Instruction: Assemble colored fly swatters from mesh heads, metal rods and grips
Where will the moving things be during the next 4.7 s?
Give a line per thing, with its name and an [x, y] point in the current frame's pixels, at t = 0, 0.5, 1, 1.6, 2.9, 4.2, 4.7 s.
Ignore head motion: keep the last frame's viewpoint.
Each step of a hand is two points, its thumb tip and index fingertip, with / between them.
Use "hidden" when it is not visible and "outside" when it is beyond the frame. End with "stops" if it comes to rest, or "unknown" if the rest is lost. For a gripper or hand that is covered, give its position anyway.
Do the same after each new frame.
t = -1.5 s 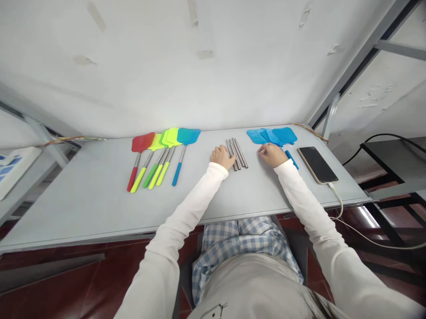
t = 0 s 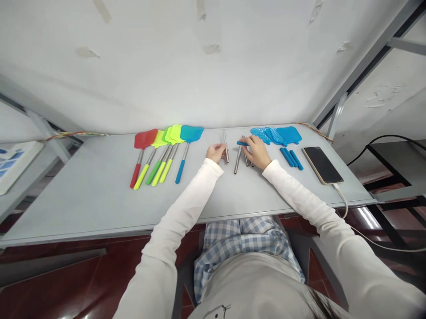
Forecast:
blue grip: [246, 144] [247, 144] [247, 145] [239, 149] [205, 145] hidden hidden
blue mesh swatter head: [260, 135] [260, 135] [260, 135] [260, 135] [266, 130] stops
right hand: [244, 146]/[239, 142] [246, 146]/[241, 142] [246, 146]/[241, 143] [252, 139]/[249, 134] [278, 126]/[274, 130] [262, 138]/[267, 135] unknown

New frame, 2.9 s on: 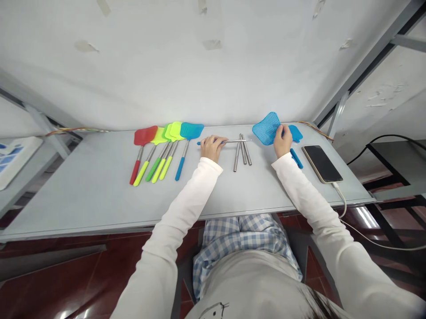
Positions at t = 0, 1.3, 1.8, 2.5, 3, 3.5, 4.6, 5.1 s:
metal rod: [227, 141] [231, 140] [230, 143] [225, 142] [198, 149] stops
metal rod: [237, 156] [237, 156] [237, 156] [237, 156] [237, 156] [237, 156] [225, 136] [226, 138]
blue grip: [205, 143] hidden hidden [216, 149] [206, 157] [196, 166] stops
blue grip: [287, 155] [287, 155] [287, 155] [287, 155] [287, 155] hidden [263, 148] [254, 142]
blue mesh swatter head: [267, 128] [266, 125] [266, 127] [247, 118] [201, 128] stops
left hand: [225, 143]/[228, 140] [227, 144]/[228, 138] [227, 147]/[231, 141] [218, 150]/[220, 145] [203, 166]/[200, 151] [231, 158]/[230, 153] [229, 138]/[228, 135] [228, 139]/[224, 137]
right hand: [279, 124]/[274, 129] [262, 136]/[268, 133] unknown

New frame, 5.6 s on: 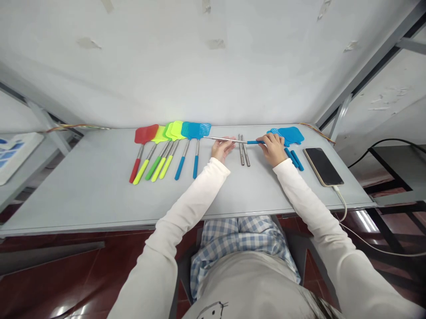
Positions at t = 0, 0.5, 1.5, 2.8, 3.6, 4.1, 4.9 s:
metal rod: [225, 140] [232, 143] [211, 139] [238, 142] [233, 140] [232, 140] [229, 142]
blue grip: [257, 143] [251, 145] [230, 131] hidden [206, 146] stops
blue mesh swatter head: [276, 134] [276, 134] [271, 137] [269, 139] [267, 128] [267, 128] [267, 131]
left hand: [231, 141]/[227, 139] [241, 144]/[235, 143] [224, 133]/[218, 133] [235, 145]/[235, 141] [230, 142]/[231, 141] stops
right hand: [260, 143]/[257, 141] [253, 146]/[250, 143] [269, 145]/[270, 139] [272, 135]/[269, 133] [268, 136]/[271, 130] [266, 136]/[270, 132] [261, 142]/[267, 144]

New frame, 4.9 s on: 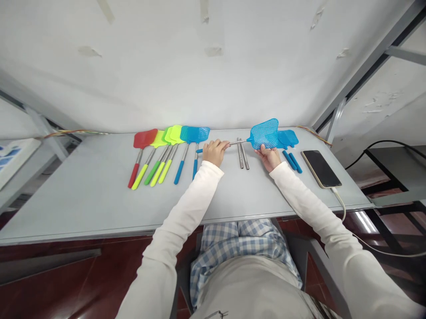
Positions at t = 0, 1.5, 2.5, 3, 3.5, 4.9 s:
metal rod: [228, 145] [209, 156] [208, 151] stops
metal rod: [240, 154] [240, 154] [236, 151] [232, 151] [229, 143] [219, 142]
blue grip: [202, 151] hidden [206, 169] stops
blue grip: [289, 159] [289, 159] [263, 152] [261, 147] [255, 151] [236, 148]
blue mesh swatter head: [265, 135] [209, 135] stops
left hand: [228, 145]/[229, 145] [216, 168]/[212, 159] [236, 156]/[238, 153] [232, 150]/[230, 145] [229, 140]/[226, 140] [222, 136]/[222, 140]
right hand: [260, 145]/[265, 147] [257, 151]/[255, 150] [263, 153]/[257, 147] [258, 149]/[257, 147] [250, 152]/[247, 149] [264, 142]/[264, 141]

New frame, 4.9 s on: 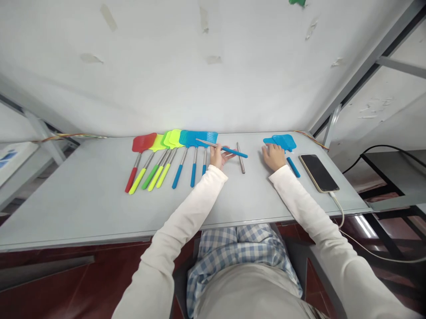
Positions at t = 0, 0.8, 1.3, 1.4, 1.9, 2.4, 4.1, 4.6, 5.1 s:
metal rod: [218, 146] [233, 150] [231, 150] [231, 150] [231, 150] [232, 150] hidden [219, 158] [220, 154]
metal rod: [240, 159] [240, 159] [240, 159] [240, 159] [240, 159] [240, 159] [240, 159] [245, 155] [248, 155]
blue grip: [235, 152] [210, 157] [207, 158] [208, 158] [208, 160] [209, 161] hidden hidden [216, 169]
blue mesh swatter head: [274, 142] [264, 134] [261, 132] [261, 132] [263, 132] [263, 132] hidden [214, 138] [220, 136]
left hand: [221, 140]/[220, 144] [231, 152]/[232, 147] stops
right hand: [263, 146]/[263, 145] [269, 132]/[266, 140] [262, 138]/[262, 139] [262, 138]/[262, 139] [262, 140]/[263, 140] [262, 140]/[263, 140] [242, 158]/[242, 151] [244, 160]/[243, 156] [251, 160]/[252, 156]

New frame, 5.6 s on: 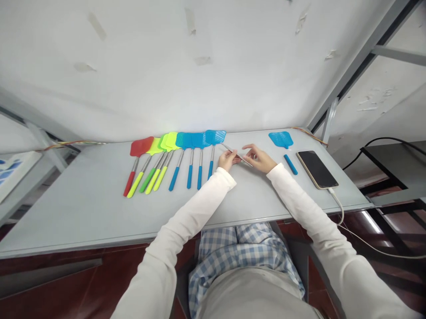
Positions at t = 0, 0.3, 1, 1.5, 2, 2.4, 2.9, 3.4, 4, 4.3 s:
metal rod: [236, 156] [230, 154] [227, 154] [230, 154] [236, 153] [220, 138] [237, 152] stops
blue grip: [290, 164] [282, 162] [263, 157] [256, 155] [252, 154] [226, 159] [212, 158] [210, 159] [209, 161] [212, 165]
blue mesh swatter head: [281, 139] [281, 139] [281, 139] [281, 139] [281, 139] [280, 138] [259, 138] [262, 131] stops
left hand: [239, 149]/[236, 153] [230, 150]/[228, 151] [226, 153]/[225, 152] [227, 152]/[226, 151] [243, 153]/[242, 150] [224, 141]/[229, 143] [237, 154]/[240, 149] [234, 153]/[235, 149] stops
right hand: [247, 155]/[246, 151] [281, 148]/[281, 147] [257, 161]/[258, 156] [252, 156]/[249, 154] [245, 156]/[246, 154] [266, 141]/[275, 136] [264, 142]/[264, 138] [264, 141]/[267, 139] [260, 143]/[264, 139] [260, 144]/[265, 138]

